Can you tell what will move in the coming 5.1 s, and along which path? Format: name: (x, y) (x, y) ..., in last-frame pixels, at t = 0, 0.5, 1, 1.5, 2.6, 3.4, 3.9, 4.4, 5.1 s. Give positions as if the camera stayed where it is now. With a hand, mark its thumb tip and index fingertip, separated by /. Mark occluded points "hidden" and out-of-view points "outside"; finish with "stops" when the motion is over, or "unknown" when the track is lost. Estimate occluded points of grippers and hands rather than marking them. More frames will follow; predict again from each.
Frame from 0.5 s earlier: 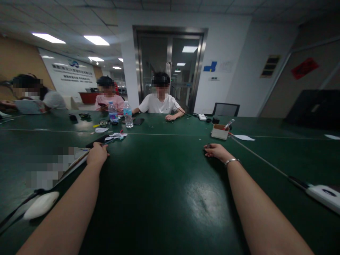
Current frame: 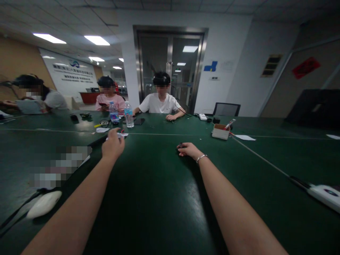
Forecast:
small black device with a silver tip: (180, 147) (173, 146) (170, 148) (169, 148) (171, 146) stops
left hand: (125, 138)/(120, 130) (171, 144)/(175, 143) (167, 143)/(166, 145) (167, 142)/(166, 147) (168, 142)/(167, 148) (167, 141)/(166, 149) (169, 144)/(169, 144) unknown
right hand: (177, 150)/(177, 148) (169, 149)/(169, 147) (171, 151)/(169, 145) (171, 151)/(170, 146) (173, 147)/(172, 144) (172, 147)/(172, 144) (173, 144)/(173, 145) stops

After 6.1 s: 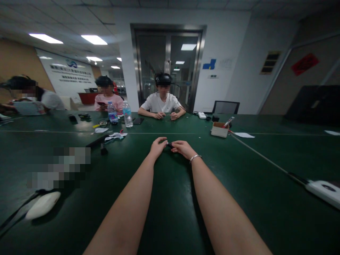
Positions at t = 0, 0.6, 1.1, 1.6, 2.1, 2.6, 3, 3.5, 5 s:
left hand: (167, 141)/(167, 139) (167, 143)/(166, 142) (168, 144)/(167, 140) (167, 143)/(166, 139) (168, 143)/(166, 139) (166, 144)/(168, 139) (167, 144)/(165, 147) (167, 145)/(167, 142) (166, 145)/(167, 142)
right hand: (171, 144)/(171, 144) (168, 148)/(170, 145) stops

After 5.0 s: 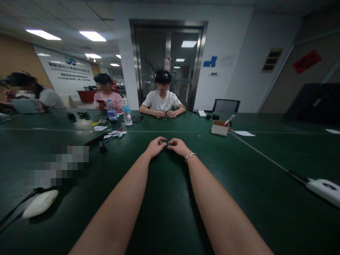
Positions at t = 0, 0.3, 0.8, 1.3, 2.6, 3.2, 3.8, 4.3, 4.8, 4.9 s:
left hand: (166, 143)/(167, 140) (166, 142)/(167, 140) (165, 143)/(166, 141) (165, 141)/(164, 144) (165, 142)/(165, 142) (167, 142)/(168, 140) (166, 140)/(166, 141) (165, 139)/(162, 143) stops

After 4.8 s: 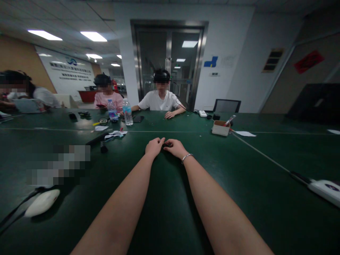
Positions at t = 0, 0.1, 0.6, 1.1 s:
small black device with a silver tip: (167, 145) (167, 145) (168, 145) (211, 144)
right hand: (164, 148)/(164, 145) (164, 149)/(164, 145) (166, 149)/(167, 146) (207, 146)/(211, 146)

